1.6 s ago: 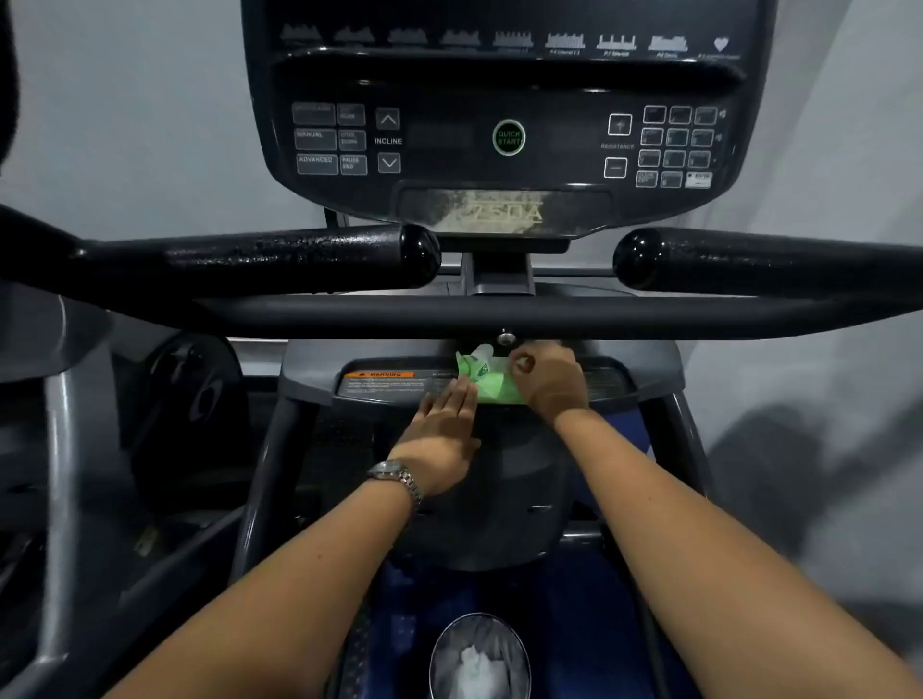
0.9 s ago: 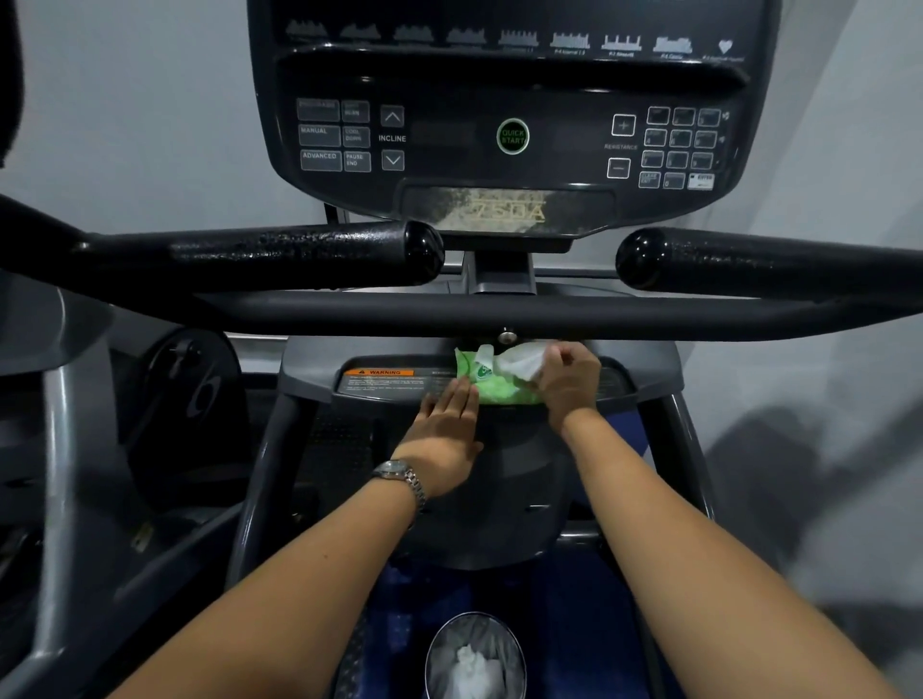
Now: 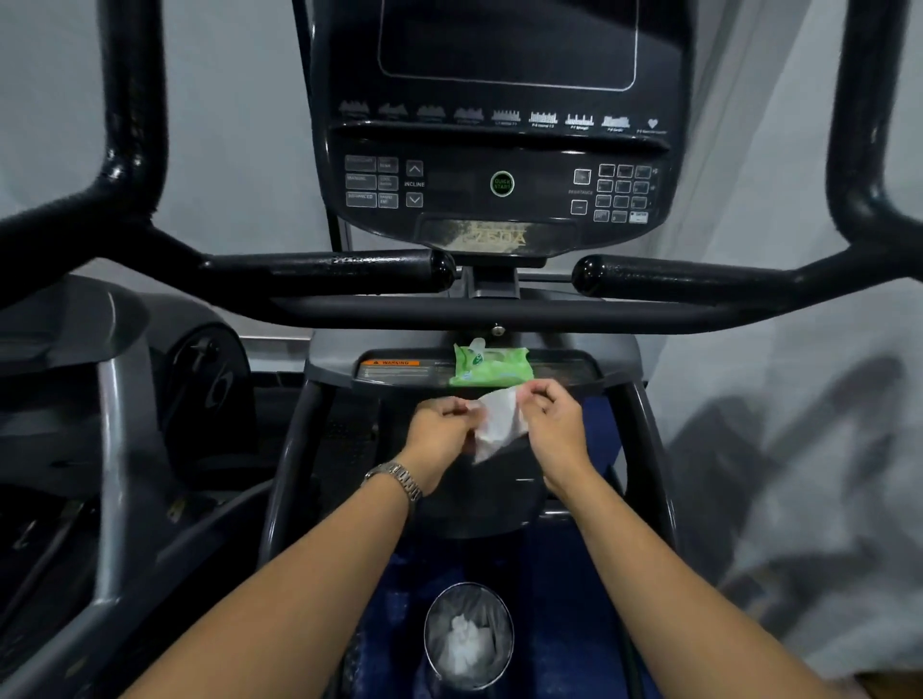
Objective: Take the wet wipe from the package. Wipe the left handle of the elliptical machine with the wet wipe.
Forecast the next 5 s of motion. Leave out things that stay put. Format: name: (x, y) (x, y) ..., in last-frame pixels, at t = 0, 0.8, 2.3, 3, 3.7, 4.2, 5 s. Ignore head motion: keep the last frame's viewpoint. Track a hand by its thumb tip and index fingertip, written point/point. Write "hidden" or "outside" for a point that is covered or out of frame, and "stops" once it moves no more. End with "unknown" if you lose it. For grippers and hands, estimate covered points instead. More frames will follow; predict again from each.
white wet wipe: (498, 421) (397, 557) outside hidden hidden hidden hidden
left hand: (482, 413)/(485, 416) (371, 589)/(364, 534) outside unknown
right hand: (520, 390)/(515, 395) (441, 525)/(419, 575) unknown

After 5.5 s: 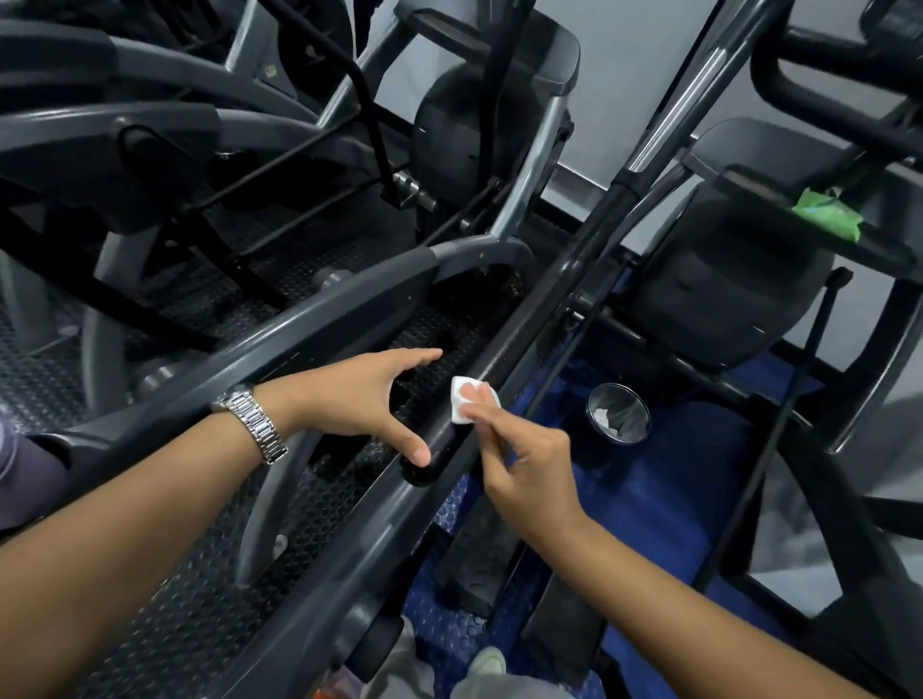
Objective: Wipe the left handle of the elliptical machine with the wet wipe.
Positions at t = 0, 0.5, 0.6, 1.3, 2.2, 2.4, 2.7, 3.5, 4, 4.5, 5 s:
white wet wipe: (472, 399) (470, 442) (475, 420) (467, 424) (448, 444) (466, 425) (477, 408) (498, 367) (511, 350) (502, 350) (498, 370)
left hand: (433, 464)/(448, 345) (455, 374)/(467, 356) (460, 375)/(473, 362) (459, 374)/(471, 362) (460, 378)/(473, 363) (459, 377)/(472, 364) (458, 377)/(471, 365) (475, 398)/(460, 373) (475, 392)/(468, 374) (478, 387)/(466, 376) (478, 390)/(464, 381)
right hand: (487, 429)/(468, 403) (490, 465)/(472, 442) (494, 451)/(475, 425) (482, 453)/(458, 427) (461, 474)/(445, 446) (475, 454)/(467, 426) (483, 434)/(478, 404) (513, 396)/(487, 370) (532, 365)/(503, 355) (516, 365)/(486, 359) (526, 388)/(492, 383)

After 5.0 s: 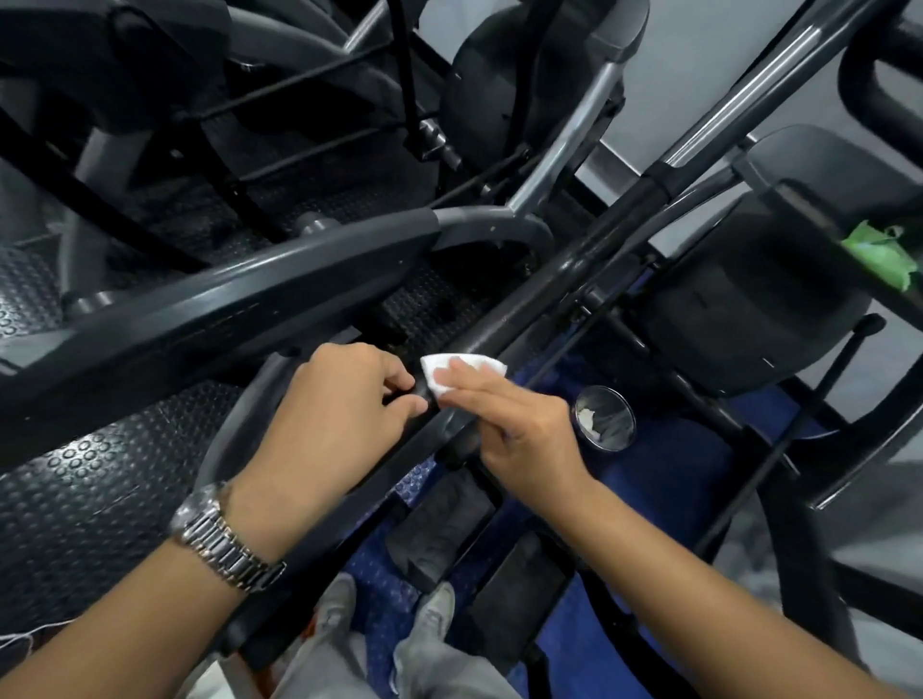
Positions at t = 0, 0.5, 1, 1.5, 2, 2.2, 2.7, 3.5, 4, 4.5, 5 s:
white wet wipe: (459, 373) (493, 331) (485, 339) (511, 309) (490, 331) (511, 309) (508, 309) (515, 304) (538, 281) (543, 272) (534, 284)
left hand: (427, 395)/(415, 380) (428, 396)/(413, 382) (437, 388)/(426, 377) (480, 359)/(459, 335) (477, 358)/(460, 354) (480, 360)/(461, 341) (483, 360)/(457, 346) (482, 354)/(460, 336) stops
right hand: (487, 400)/(449, 387) (523, 355)/(485, 330) (512, 367)/(469, 347) (536, 336)/(499, 309) (496, 378)/(476, 334) (515, 341)/(502, 308) (517, 334)/(495, 311) (537, 335)/(506, 312) (563, 306)/(530, 289) (553, 296)/(523, 281) (558, 308)/(526, 292)

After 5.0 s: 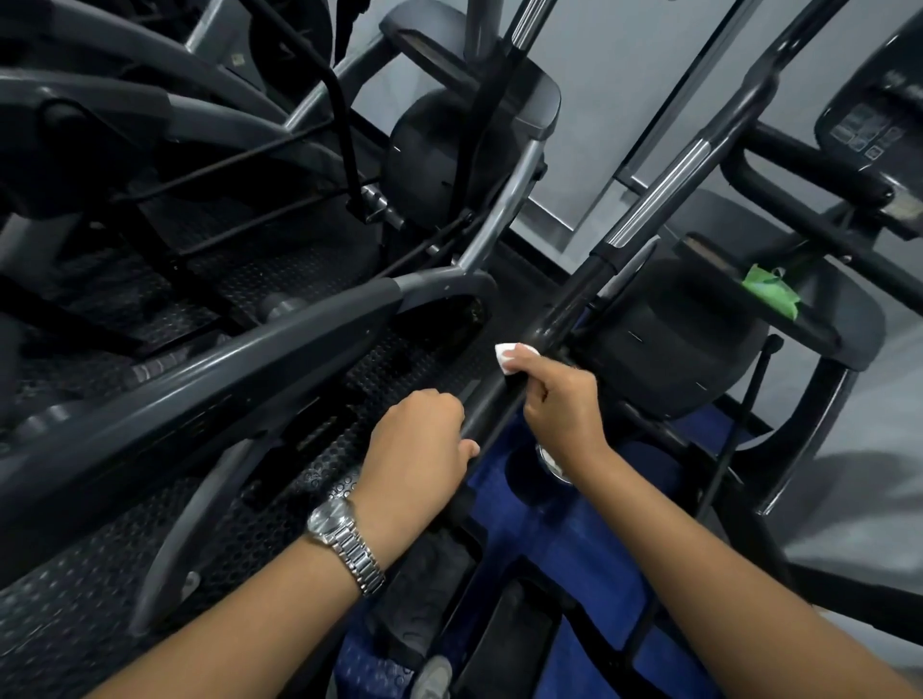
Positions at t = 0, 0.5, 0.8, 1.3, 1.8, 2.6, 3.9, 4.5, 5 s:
white wet wipe: (513, 356) (531, 332) (543, 318) (541, 327) (564, 302) (563, 315) (593, 271) (579, 290) (585, 281)
left hand: (482, 430)/(457, 412) (501, 397)/(478, 379) (526, 384)/(503, 368) (522, 380)/(502, 367) (523, 377)/(503, 364) (522, 379)/(501, 378) (520, 380)/(503, 380) (521, 365)/(508, 365) (552, 331)/(537, 322)
right hand: (537, 375)/(508, 364) (545, 356)/(519, 336) (552, 344)/(533, 323) (548, 358)/(533, 331) (561, 331)/(562, 304) (571, 342)/(548, 314) (594, 305)/(567, 283) (587, 313)/(553, 300) (585, 323)/(576, 281)

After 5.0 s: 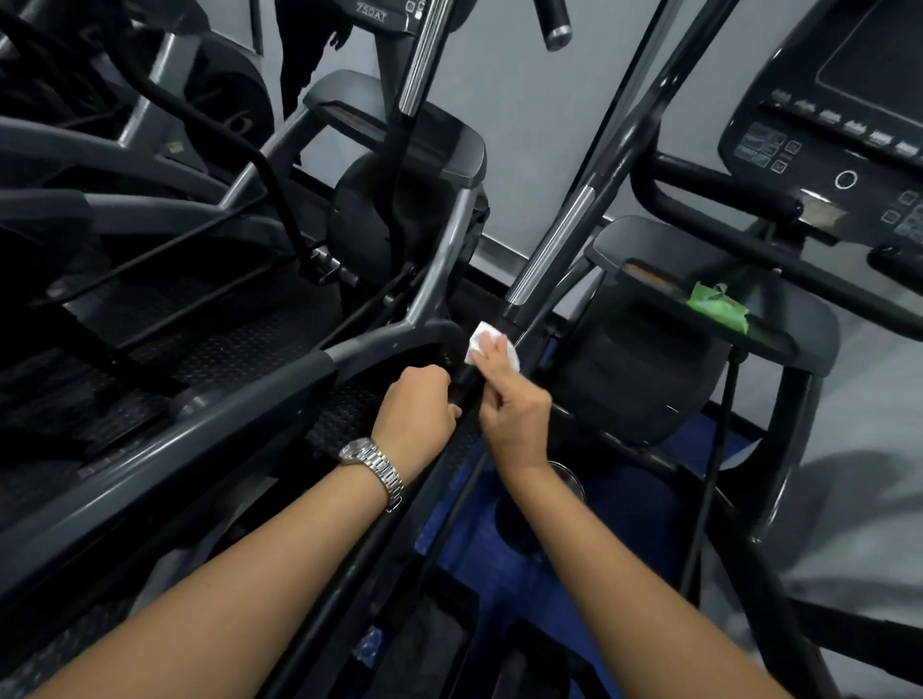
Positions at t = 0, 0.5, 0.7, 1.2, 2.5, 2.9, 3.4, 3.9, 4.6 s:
white wet wipe: (490, 346) (511, 342) (492, 373) (539, 340) (528, 289) (517, 296) (546, 260) (565, 234) (585, 203)
left hand: (460, 405)/(445, 396) (458, 402)/(442, 389) (459, 400)/(444, 386) (460, 398)/(445, 383) (478, 363)/(467, 355) (477, 363)/(466, 357) (484, 366)/(468, 361) (537, 303)/(516, 274) (521, 299)/(520, 284)
right hand: (499, 389)/(479, 348) (508, 366)/(512, 339) (488, 392)/(496, 362) (543, 344)/(550, 324) (533, 310)/(506, 299) (514, 325)/(493, 318) (544, 293)/(523, 276) (565, 269)/(550, 238) (587, 234)/(573, 207)

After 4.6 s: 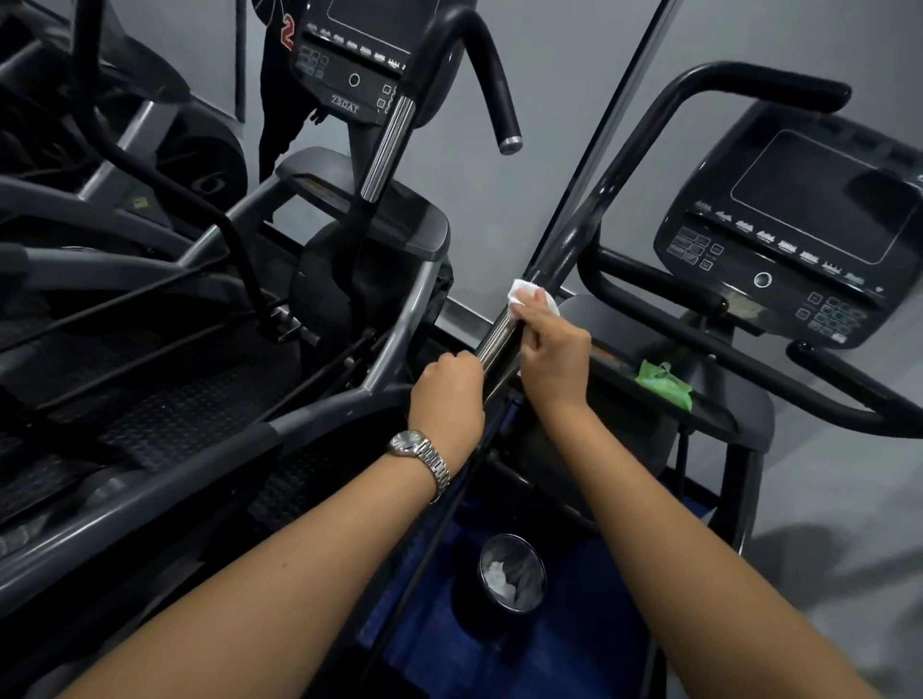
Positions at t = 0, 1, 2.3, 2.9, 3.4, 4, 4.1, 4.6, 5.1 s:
white wet wipe: (529, 298) (513, 324) (564, 250) (572, 239) (567, 236) (565, 235) (570, 226) (566, 241) (573, 230)
left hand: (467, 388)/(467, 374) (475, 388)/(469, 367) (560, 302)/(534, 278) (554, 294)/(535, 271) (549, 295)/(534, 275) (550, 296)/(532, 276) (551, 296)/(531, 278) (553, 294)/(532, 275) (556, 295)/(534, 270)
right hand: (532, 326)/(518, 301) (514, 355)/(490, 339) (564, 280)/(550, 255) (588, 261)/(569, 242) (574, 266)/(556, 242) (577, 249)/(550, 248) (587, 237)/(557, 232) (575, 261)/(549, 254) (591, 248)/(570, 231)

